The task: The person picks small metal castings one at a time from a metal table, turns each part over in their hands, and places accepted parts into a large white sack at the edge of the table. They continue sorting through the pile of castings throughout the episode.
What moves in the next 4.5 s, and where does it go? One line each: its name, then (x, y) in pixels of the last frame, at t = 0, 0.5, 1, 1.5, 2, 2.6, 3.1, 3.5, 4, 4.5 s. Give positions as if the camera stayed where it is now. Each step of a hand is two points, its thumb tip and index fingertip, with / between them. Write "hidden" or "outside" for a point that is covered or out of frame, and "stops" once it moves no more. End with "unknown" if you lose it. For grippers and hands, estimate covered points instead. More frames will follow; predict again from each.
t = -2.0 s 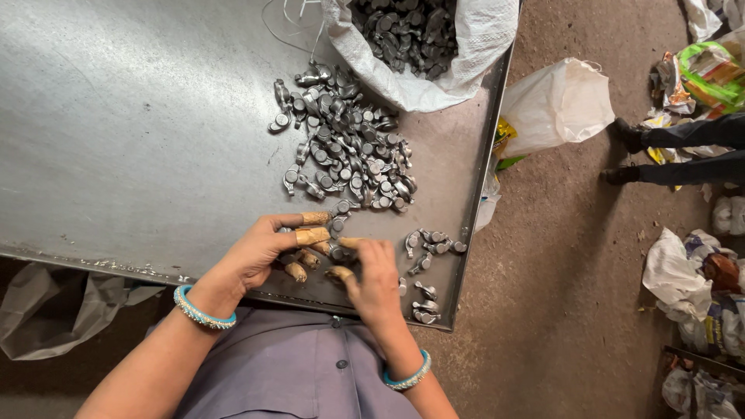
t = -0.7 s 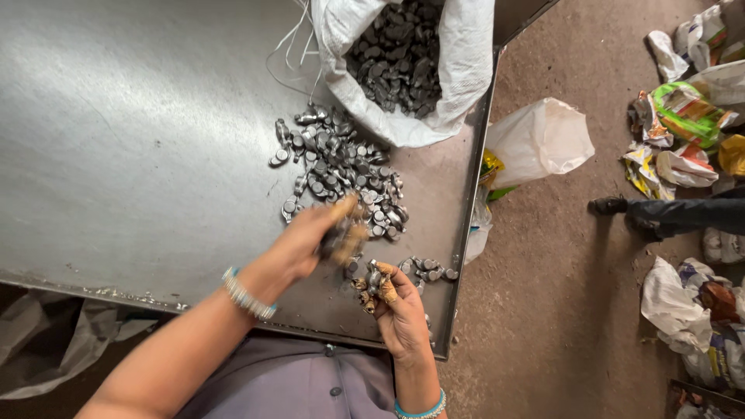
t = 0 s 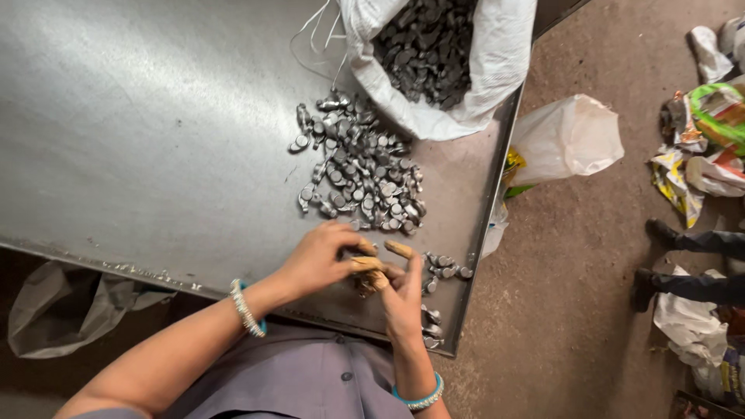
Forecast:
small metal casting: (364, 265) (183, 228) outside hidden hidden hidden hidden hidden hidden hidden
small metal casting: (378, 257) (393, 258) (400, 247) (388, 257) (354, 245) (367, 263) (385, 274) (323, 256) (309, 252) hidden
left hand: (369, 260)/(374, 243) (178, 219)/(181, 219) outside (88, 173)/(69, 164) (342, 223)/(354, 235) (319, 184)/(321, 166) (327, 232)/(331, 216) (327, 227)/(344, 241) (322, 227)/(333, 229) (332, 234)/(349, 246)
right hand: (373, 273)/(387, 246) (378, 269)/(399, 246) (397, 260)/(402, 242) (396, 260)/(392, 244) (361, 251)/(366, 229) (369, 266)/(380, 254) (394, 273)/(388, 255) (374, 261)/(365, 232) (380, 271)/(385, 257) (365, 268)/(368, 252)

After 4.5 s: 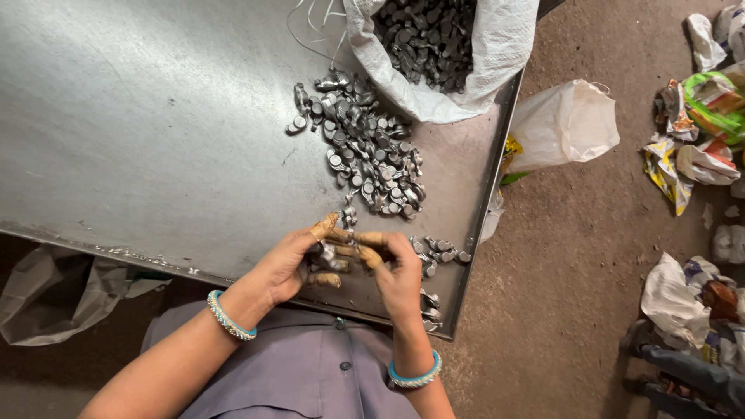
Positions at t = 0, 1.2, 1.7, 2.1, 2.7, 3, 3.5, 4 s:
handful of metal castings: (322, 254) (295, 255) (305, 261) (339, 200) hidden hidden hidden hidden
small metal casting: hidden hidden hidden hidden (329, 239) (351, 251) (372, 255) (366, 259)
left hand: (330, 219)/(347, 232) (315, 217)/(334, 230) (324, 219)/(344, 234) (355, 142)/(376, 165) (322, 127)/(357, 72) (306, 157)/(347, 94) (326, 223)/(336, 167) (343, 243)/(344, 223)
right hand: (363, 253)/(366, 237) (355, 223)/(358, 201) (371, 244)/(361, 235) (365, 232)/(372, 213) (333, 249)/(334, 222) (349, 255)/(369, 233) (373, 264)/(387, 248) (375, 261)/(371, 246)

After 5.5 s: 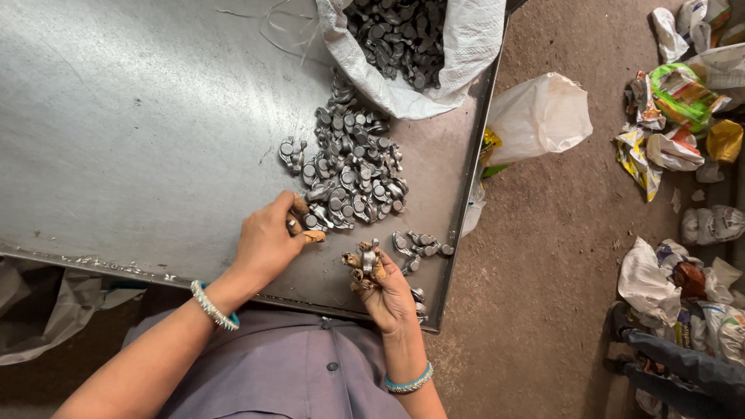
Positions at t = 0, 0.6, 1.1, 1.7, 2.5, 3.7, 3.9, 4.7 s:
handful of metal castings: (293, 223) (285, 249) (281, 244) (286, 250) (278, 245) (274, 243) (278, 245) (408, 13)
small metal casting: hidden hidden (354, 255) (372, 249) hidden hidden hidden hidden
left hand: (315, 229)/(302, 211) (308, 218)/(318, 227) (303, 228)/(311, 220) (306, 236)/(316, 223) (296, 219)/(309, 217) (284, 200)/(302, 216) (291, 207)/(312, 217) outside
right hand: (378, 261)/(366, 246) (345, 238)/(349, 203) (348, 274)/(359, 245) (380, 255)/(373, 237) (357, 251)/(349, 227) (343, 230)/(347, 216) (358, 234)/(355, 226) (310, 237)/(321, 214)

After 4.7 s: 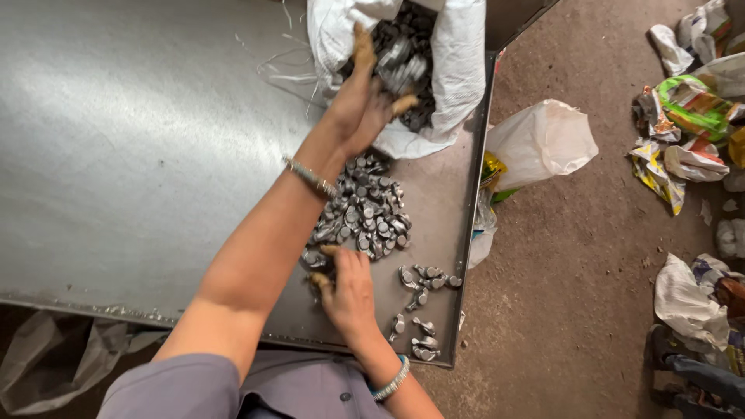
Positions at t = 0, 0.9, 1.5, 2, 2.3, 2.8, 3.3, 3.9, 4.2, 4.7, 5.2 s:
small metal casting: (314, 258) (345, 285) (313, 293) hidden hidden hidden hidden hidden hidden hidden hidden
small metal casting: hidden hidden hidden (346, 285) (370, 288) (375, 280) hidden hidden hidden hidden hidden
small metal casting: hidden hidden hidden hidden hidden (344, 269) (342, 274) (362, 285) (361, 285) (291, 271) (25, 331)
handful of metal castings: hidden hidden hidden hidden hidden hidden (285, 286) (308, 300) (310, 287) (253, 301) outside
left hand: (378, 29)/(402, 46) (335, 273)/(338, 269) (323, 249)/(337, 269) (321, 247)/(319, 220) (327, 237)/(325, 219) (342, 269)/(339, 253) (313, 253)/(322, 252) (337, 272)/(346, 267) (344, 279)/(341, 280) (280, 267)/(282, 273) (10, 334)/(14, 348)
right hand: (322, 274)/(331, 251) (357, 288)/(358, 277) (349, 301)/(352, 287) (352, 295)/(360, 278) (374, 296)/(381, 277) (382, 288)/(378, 272) (351, 284)/(347, 265) (375, 294)/(384, 273) (371, 294)/(379, 274) (355, 275)/(358, 244) (387, 233)/(381, 200)

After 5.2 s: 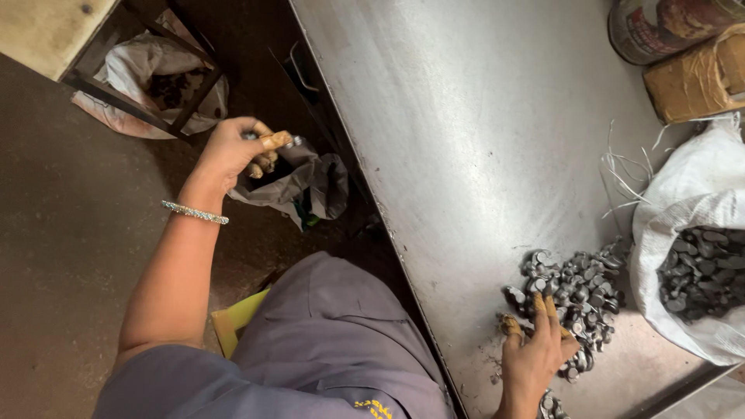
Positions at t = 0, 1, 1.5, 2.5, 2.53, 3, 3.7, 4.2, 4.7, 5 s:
handful of metal castings: (254, 156) (550, 237) hidden hidden hidden hidden hidden hidden hidden hidden
handful of metal castings: hidden hidden hidden hidden hidden hidden (443, 332) (435, 304) (439, 344) (432, 320)
left hand: (287, 136)/(277, 144) (618, 208)/(607, 232) (614, 262)/(611, 213) (502, 280)/(525, 261) (491, 279)/(514, 260) (448, 297)/(474, 277) (470, 307)/(466, 335) (470, 287)/(455, 313) (473, 327)/(461, 352) (470, 315)/(462, 336)
right hand: (514, 329)/(540, 304) (466, 291)/(501, 269) (476, 300)/(511, 288) (470, 332)/(496, 322) (468, 330)/(490, 320) (452, 351)/(477, 349) (460, 354)/(480, 345) (484, 360)/(504, 358) (468, 365)/(484, 361) (487, 358)/(515, 361)

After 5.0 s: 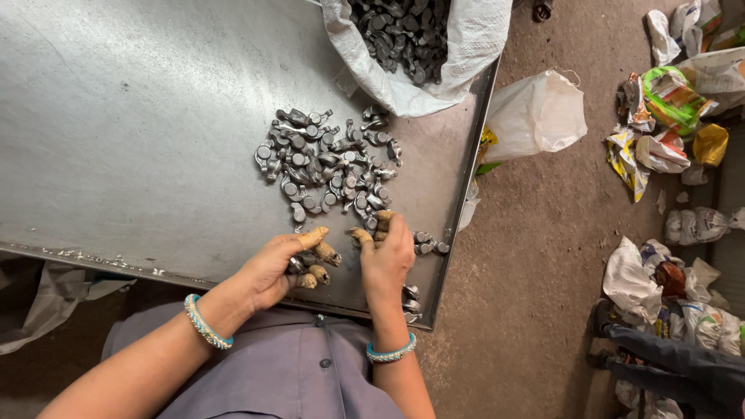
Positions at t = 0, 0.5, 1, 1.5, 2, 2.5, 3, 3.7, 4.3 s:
handful of metal castings: (298, 263) (306, 267) (288, 251) (283, 250) (302, 259) (279, 249) (288, 264) (268, 250) (305, 276)
small metal casting: hidden hidden hidden hidden hidden (338, 241) (347, 247) (348, 257) (319, 272)
left hand: (321, 228)/(331, 248) (324, 233)/(338, 240) (299, 210)/(317, 238) (296, 211)/(314, 230) (318, 220)/(332, 238) (297, 216)/(310, 222) (312, 241)/(321, 233) (282, 221)/(291, 218) (309, 227)/(335, 259)
right hand: (370, 238)/(386, 221) (366, 262)/(368, 246) (350, 238)/(356, 217) (363, 246)/(365, 227) (370, 221)/(378, 206) (347, 254)/(343, 230) (349, 259)/(358, 237) (350, 261)/(354, 242) (336, 280)/(338, 260)

